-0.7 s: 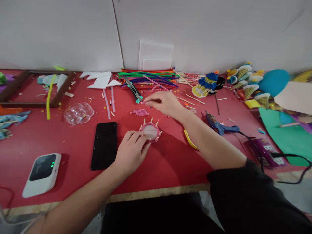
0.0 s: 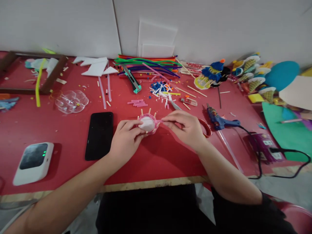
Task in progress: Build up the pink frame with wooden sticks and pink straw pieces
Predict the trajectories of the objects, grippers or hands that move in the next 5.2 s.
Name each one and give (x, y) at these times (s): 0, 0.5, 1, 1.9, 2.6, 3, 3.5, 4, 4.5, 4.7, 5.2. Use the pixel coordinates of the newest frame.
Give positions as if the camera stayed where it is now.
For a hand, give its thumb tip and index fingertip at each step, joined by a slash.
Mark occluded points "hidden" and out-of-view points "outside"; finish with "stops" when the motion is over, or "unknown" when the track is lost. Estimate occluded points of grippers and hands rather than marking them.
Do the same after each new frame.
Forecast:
short pink straw piece: (158, 121) (152, 128) (152, 129) (151, 130) (150, 130) (150, 130) (150, 131) (150, 131) hidden hidden hidden
right hand: (165, 123)/(160, 123) (165, 127)/(154, 129) (161, 129)/(155, 129) (164, 129)/(153, 132) (164, 129)/(152, 132) (166, 129)/(153, 131) (166, 131)/(154, 132) (166, 132)/(153, 132) (160, 137)/(146, 133) stops

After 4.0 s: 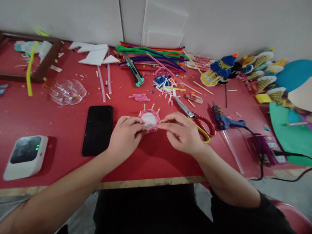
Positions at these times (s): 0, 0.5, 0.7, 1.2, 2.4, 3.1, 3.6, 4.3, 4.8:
right hand: (169, 129)/(156, 129) (163, 134)/(148, 130) (163, 134)/(148, 130) (164, 135)/(149, 130) (161, 131)/(155, 128) (150, 149)/(151, 128) (149, 150)/(148, 129) (150, 149)/(147, 129) (151, 148)/(147, 129)

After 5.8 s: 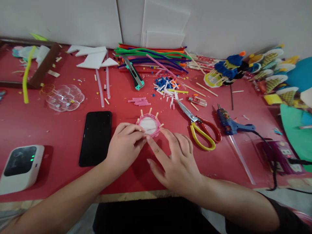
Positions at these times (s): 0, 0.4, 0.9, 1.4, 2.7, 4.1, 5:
pink frame with wooden sticks: (149, 125) (149, 125) (149, 125) (149, 125) (157, 131) (154, 138) (157, 135)
short pink straw piece: (156, 133) (155, 134) (155, 134) (155, 134) (153, 123) (157, 130) (154, 124)
left hand: (144, 137)/(146, 139) (144, 137)/(146, 140) (143, 137)/(146, 140) (143, 137)/(146, 140) (146, 138)/(148, 138) (156, 148)/(154, 131) (154, 144)/(145, 120)
right hand: (151, 159)/(147, 137) (151, 159)/(145, 138) (149, 160)/(146, 138) (149, 160)/(145, 137) (167, 135)/(165, 129) (166, 141)/(161, 143) (170, 139)/(162, 138)

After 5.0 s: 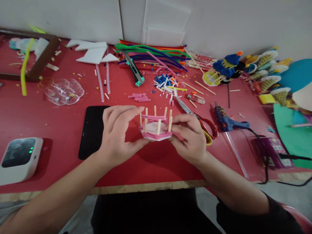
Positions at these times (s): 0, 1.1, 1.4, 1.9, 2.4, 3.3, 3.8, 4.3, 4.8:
pink frame with wooden sticks: (156, 128) (156, 129) (155, 129) (151, 124) (150, 123) (146, 120) (145, 119) (146, 120) (154, 127)
short pink straw piece: (154, 117) (154, 121) (154, 121) (154, 124) (155, 132) (155, 127) (154, 124) (154, 128) hidden
left hand: (153, 137)/(145, 113) (153, 138)/(149, 123) (154, 138)/(148, 123) (152, 135)/(148, 122) (146, 132)/(147, 131) (148, 131)/(146, 130) (143, 129)/(145, 129) (147, 131)/(147, 130) (151, 138)/(154, 138)
right hand: (169, 132)/(161, 131) (168, 133)/(160, 131) (168, 131)/(161, 130) (162, 128)/(159, 127) (169, 131)/(163, 127) (160, 146)/(153, 132) (154, 150)/(148, 130) (163, 132)/(157, 129) (161, 136)/(159, 139)

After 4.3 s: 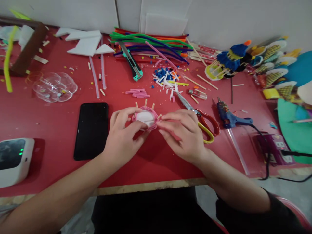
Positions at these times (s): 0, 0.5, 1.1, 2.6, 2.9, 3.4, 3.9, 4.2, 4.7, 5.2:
pink frame with wooden sticks: (145, 118) (154, 125) stops
short pink straw piece: (153, 127) hidden hidden hidden hidden hidden hidden hidden (160, 134) (158, 135)
left hand: (146, 129)/(146, 129) (150, 136)/(153, 137) (151, 136)/(153, 136) (151, 135)/(153, 134) (151, 135)/(152, 135) (151, 135)/(152, 136) (150, 135)/(152, 136) (150, 135)/(152, 136) (152, 137)/(152, 135) (148, 135)/(151, 135)
right hand: (163, 131)/(157, 128) (161, 134)/(159, 138) (160, 134)/(159, 138) (160, 134)/(160, 137) (160, 134)/(159, 138) (160, 134)/(159, 139) (160, 135)/(160, 140) (160, 135)/(159, 139) (169, 132)/(169, 132) (167, 134)/(167, 135)

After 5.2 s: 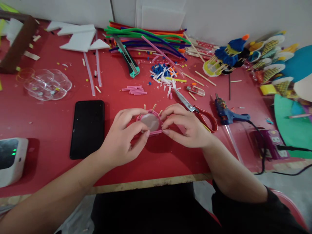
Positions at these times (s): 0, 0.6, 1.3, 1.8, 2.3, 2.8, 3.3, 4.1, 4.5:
pink frame with wooden sticks: (150, 122) (150, 122) (150, 121) (150, 125) (149, 127) (154, 119) (154, 129) (153, 130) (152, 128)
short pink straw piece: (156, 133) (156, 133) (155, 132) (150, 136) (148, 136) (147, 121) (156, 125) (163, 129) (162, 127)
left hand: (145, 133)/(148, 132) (146, 133)/(147, 134) (144, 131)/(146, 131) (149, 139)/(152, 133) (141, 144)/(140, 151) (145, 129)/(145, 126) (145, 129)/(148, 126) (146, 136)/(152, 134) (146, 137)/(154, 136)
right hand: (164, 131)/(164, 132) (164, 131)/(163, 134) (162, 132)/(162, 133) (156, 139)/(157, 139) (161, 140)/(156, 133) (158, 132)/(158, 131) (168, 133)/(161, 126) (161, 142)/(156, 141) (161, 140)/(157, 138)

